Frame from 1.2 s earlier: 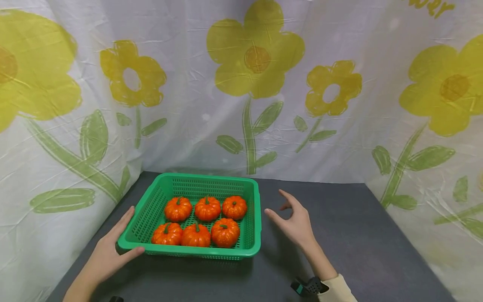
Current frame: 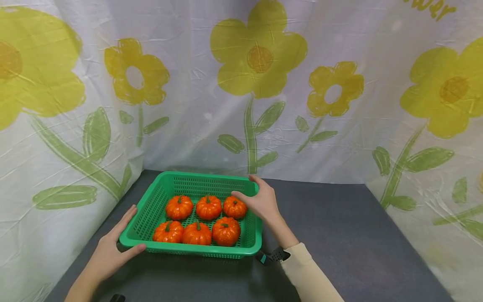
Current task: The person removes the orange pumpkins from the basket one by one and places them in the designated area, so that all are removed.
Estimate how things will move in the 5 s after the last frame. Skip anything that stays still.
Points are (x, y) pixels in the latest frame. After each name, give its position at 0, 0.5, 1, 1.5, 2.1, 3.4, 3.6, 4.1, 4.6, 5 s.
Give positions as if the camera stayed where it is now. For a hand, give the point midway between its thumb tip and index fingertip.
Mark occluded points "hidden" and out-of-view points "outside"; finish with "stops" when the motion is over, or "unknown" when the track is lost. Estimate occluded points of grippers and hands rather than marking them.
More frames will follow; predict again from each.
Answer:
small orange pumpkin: (235, 207) (235, 207) (235, 207) (235, 207) (231, 206) (227, 197) (227, 197) (227, 194) (232, 194) (239, 195)
right hand: (237, 183) (227, 181) (223, 187) (225, 204) (228, 210) (222, 201) (223, 197) (223, 193) (229, 193) (237, 194)

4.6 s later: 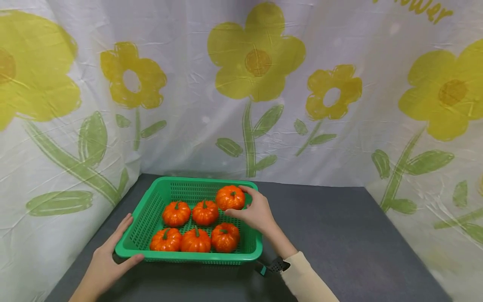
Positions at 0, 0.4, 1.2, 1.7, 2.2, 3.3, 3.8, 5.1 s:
small orange pumpkin: (230, 199) (238, 199) (282, 200) (310, 210) (332, 214) (302, 204) (299, 203) (297, 204)
right hand: (228, 197) (236, 198) (280, 200) (309, 209) (329, 214) (301, 204) (298, 203) (292, 196)

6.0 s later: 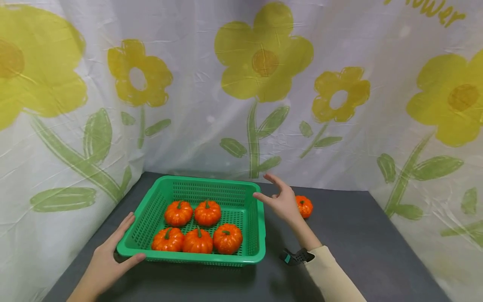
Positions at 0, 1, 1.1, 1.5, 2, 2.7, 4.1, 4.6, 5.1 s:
small orange pumpkin: (208, 213) (208, 213) (208, 213) (208, 213) (208, 213) (206, 213) (203, 203) (207, 202) (215, 204)
right hand: (256, 182) (219, 175) (215, 175) (208, 180) (204, 193) (205, 209) (202, 198) (205, 197) (214, 201)

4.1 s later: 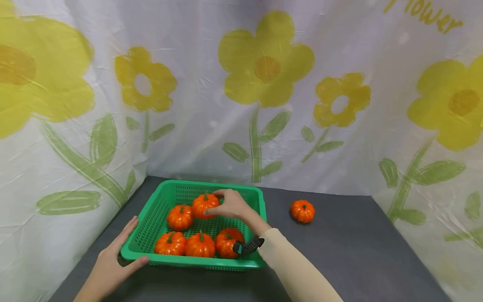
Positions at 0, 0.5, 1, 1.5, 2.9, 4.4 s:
small orange pumpkin: (206, 206) (209, 205) (218, 208) (230, 210) (302, 201) (330, 214)
right hand: (204, 201) (208, 201) (217, 204) (229, 207) (302, 200) (329, 214)

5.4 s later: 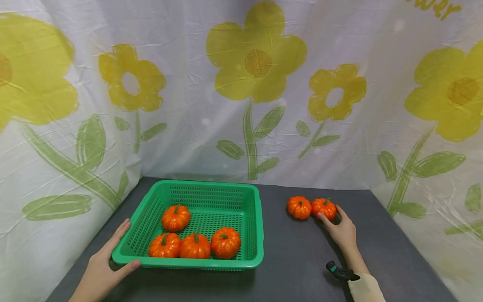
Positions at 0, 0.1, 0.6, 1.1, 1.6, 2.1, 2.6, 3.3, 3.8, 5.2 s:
right hand: (324, 210) (324, 210) (327, 209) (333, 203) (324, 191) (295, 194) (266, 201) (230, 206) (220, 207) (208, 225)

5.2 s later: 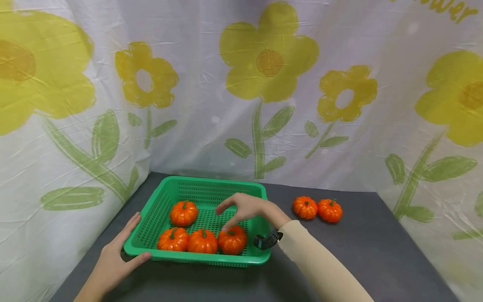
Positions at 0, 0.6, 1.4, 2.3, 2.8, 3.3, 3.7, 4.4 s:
small orange pumpkin: (232, 240) (232, 240) (231, 232) (229, 224) (232, 213) (244, 208) (256, 203) (280, 204)
right hand: (215, 221) (228, 235) (229, 227) (225, 220) (230, 209) (243, 204) (255, 201) (280, 202)

